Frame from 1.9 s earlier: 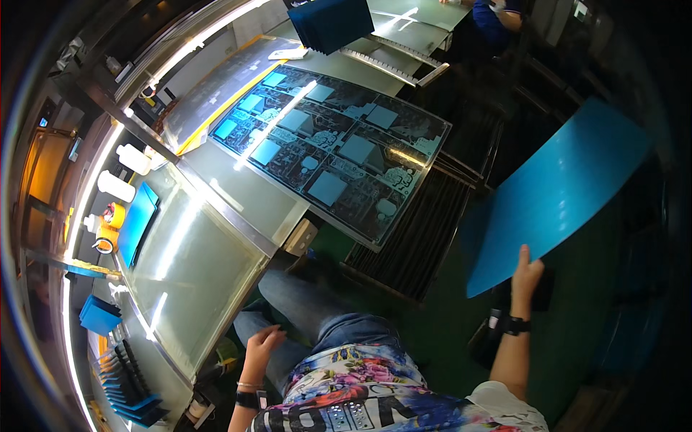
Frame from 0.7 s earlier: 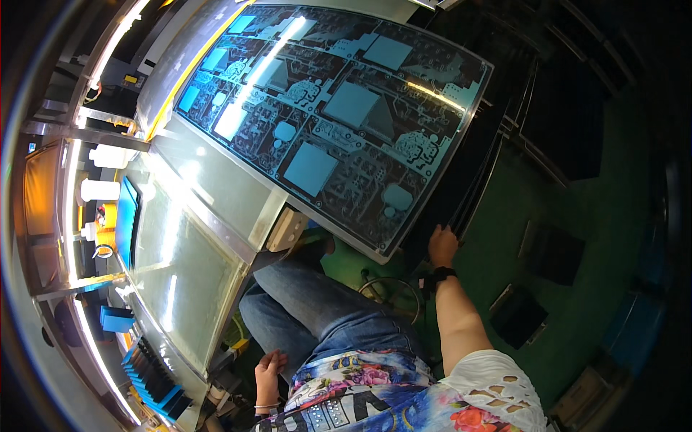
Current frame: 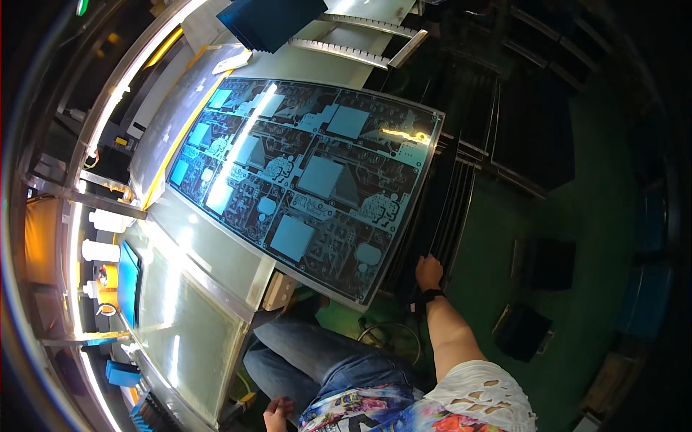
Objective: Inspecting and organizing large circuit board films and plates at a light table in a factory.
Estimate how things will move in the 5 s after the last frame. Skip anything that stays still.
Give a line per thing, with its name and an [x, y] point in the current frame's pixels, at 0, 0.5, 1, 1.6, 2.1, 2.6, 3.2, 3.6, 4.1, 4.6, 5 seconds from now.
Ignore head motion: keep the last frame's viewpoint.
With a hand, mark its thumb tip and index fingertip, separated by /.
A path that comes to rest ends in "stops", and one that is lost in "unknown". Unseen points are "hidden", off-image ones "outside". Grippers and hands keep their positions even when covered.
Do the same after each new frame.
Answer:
large blue plate: hidden hidden hidden hidden hidden hidden [431, 429] [437, 424] outside outside outside
left hand: [285, 408]/[290, 402] [281, 403]/[287, 399] [280, 401]/[286, 398] [287, 409]/[291, 400] [278, 390]/[283, 386] outside [444, 415]/[444, 412] [424, 421]/[433, 415] outside outside outside
right hand: [421, 257]/[426, 260] [421, 257]/[425, 258] [422, 257]/[426, 257] [403, 263]/[408, 269] [410, 230]/[384, 234] [379, 246]/[369, 216] [314, 355]/[311, 347] [285, 383]/[283, 371] [247, 405]/[247, 396] outside/[252, 429] [211, 398]/[203, 392]

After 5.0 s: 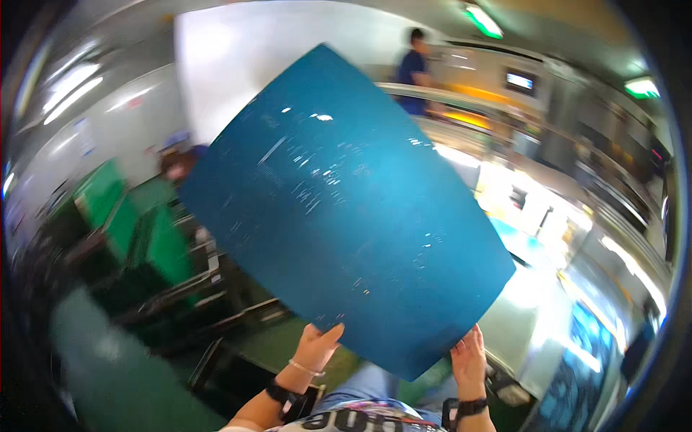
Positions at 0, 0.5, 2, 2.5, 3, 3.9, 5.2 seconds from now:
large blue plate: [346, 211] [483, 329] [473, 326] stops
black circuit pattern film: [578, 367] [578, 367] [605, 366] [604, 353] [601, 337] [504, 323] [487, 316]
left hand: [336, 330]/[341, 320] [437, 348]/[444, 349] [515, 349]/[519, 339] [532, 424]/[560, 390] [530, 313]/[547, 336] [395, 280]/[391, 280] [369, 275]/[366, 272]
right hand: [473, 337]/[472, 326] [540, 402]/[544, 393] unknown

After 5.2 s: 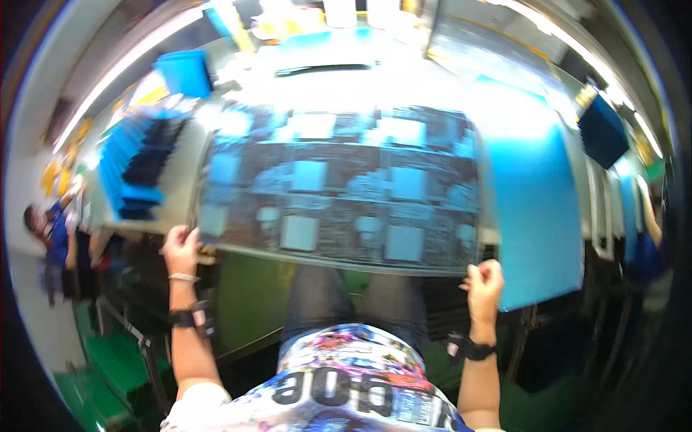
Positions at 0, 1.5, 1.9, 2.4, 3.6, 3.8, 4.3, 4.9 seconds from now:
large blue plate: [341, 186] [341, 186] [341, 186] [341, 186] [131, 226] [279, 128] [370, 170] [373, 206]
black circuit pattern film: [341, 189] [337, 184] [343, 190] [353, 189] [235, 158] hidden hidden hidden
left hand: [195, 230]/[190, 230] [237, 197]/[235, 179] [263, 123]/[251, 112] [261, 118]/[249, 108] [81, 170]/[96, 155] [128, 57]/[147, 62] [282, 133]/[268, 109] [336, 205]/[335, 158]
right hand: [472, 266]/[478, 271] [477, 147]/[479, 126] [478, 153]/[479, 129] [487, 181]/[487, 156] [608, 171]/[609, 154] [569, 79]/[566, 74] [495, 114]/[503, 107] [552, 278]/[546, 272]

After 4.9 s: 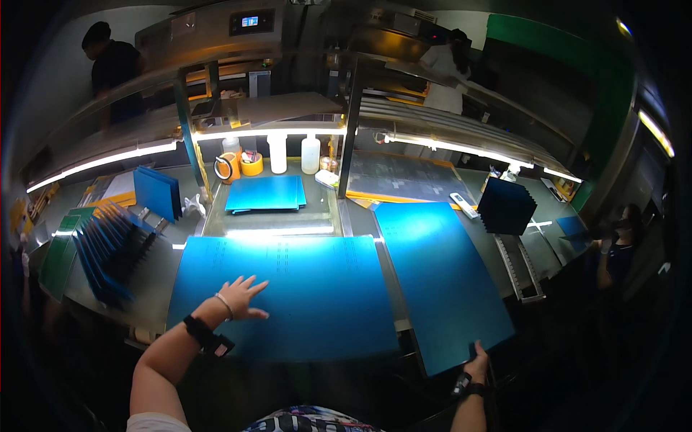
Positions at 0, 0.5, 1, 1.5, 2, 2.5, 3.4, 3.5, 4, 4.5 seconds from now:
large blue plate: [446, 281] [510, 262] [431, 296] [434, 291] [433, 285] stops
black circuit pattern film: hidden hidden [431, 297] [434, 291] [495, 218] [395, 297] [280, 308] [283, 303] [280, 301] [278, 299]
left hand: [265, 320]/[261, 284] [376, 272]/[425, 283] [392, 306]/[415, 314] [377, 302]/[417, 311] [418, 314]/[407, 323] [287, 270]/[327, 283] [154, 318]/[154, 322] [158, 317]/[158, 318] [158, 339]/[156, 340] [157, 340]/[156, 341]
right hand: [479, 338]/[473, 336] [522, 362]/[527, 349] [394, 407]/[404, 388] [426, 383]/[426, 385] [613, 276]/[609, 266] [527, 358]/[538, 342] [398, 342]/[399, 346] [398, 342]/[400, 345] [397, 346]/[402, 350] [399, 346]/[404, 349]

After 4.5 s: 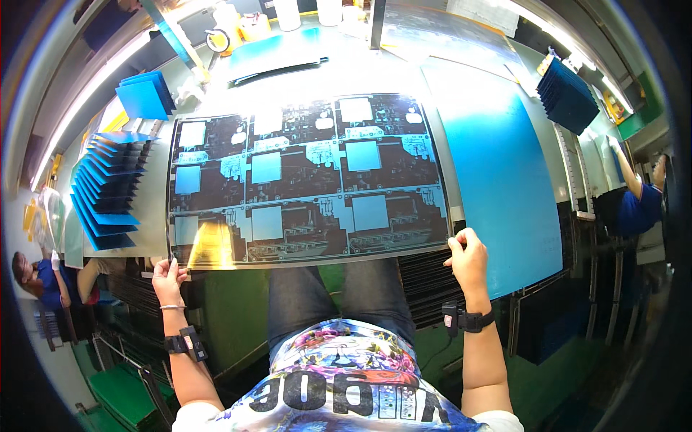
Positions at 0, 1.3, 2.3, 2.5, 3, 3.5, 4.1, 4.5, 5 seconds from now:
large blue plate: [303, 178] [303, 178] [303, 178] [303, 178] [303, 178] [303, 178] [303, 178] [306, 186] [332, 174]
black circuit pattern film: [303, 178] [274, 192] [278, 187] [282, 183] [285, 182] [296, 185] [290, 186] [304, 185] [328, 182]
left hand: [171, 261]/[171, 261] [179, 261]/[177, 269] [182, 257]/[181, 264] [179, 260]/[189, 264] [177, 260]/[161, 244] [199, 146]/[185, 138] [199, 149]/[180, 140] [192, 241]/[170, 230] [208, 273]/[217, 261]
right hand: [450, 239]/[456, 243] [460, 234]/[462, 238] [460, 234]/[462, 239] [453, 240]/[458, 222] [417, 124]/[415, 104] [424, 130]/[419, 104] [445, 212]/[442, 181] [459, 232]/[456, 228] [480, 267]/[472, 252]

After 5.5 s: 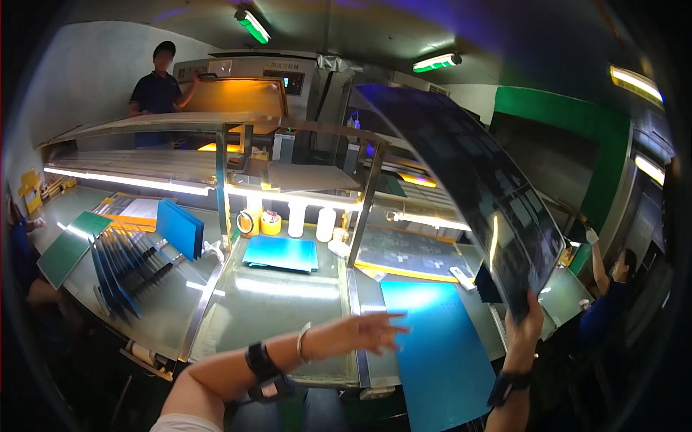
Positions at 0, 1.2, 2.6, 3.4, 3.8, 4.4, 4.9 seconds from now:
left hand: [383, 335]/[400, 315] [332, 409]/[339, 410] unknown
right hand: [531, 291]/[521, 280] [463, 416]/[455, 413] [294, 346]/[287, 343] [294, 346]/[293, 339] [303, 347]/[300, 344] [302, 354]/[299, 351] [302, 353]/[299, 345]

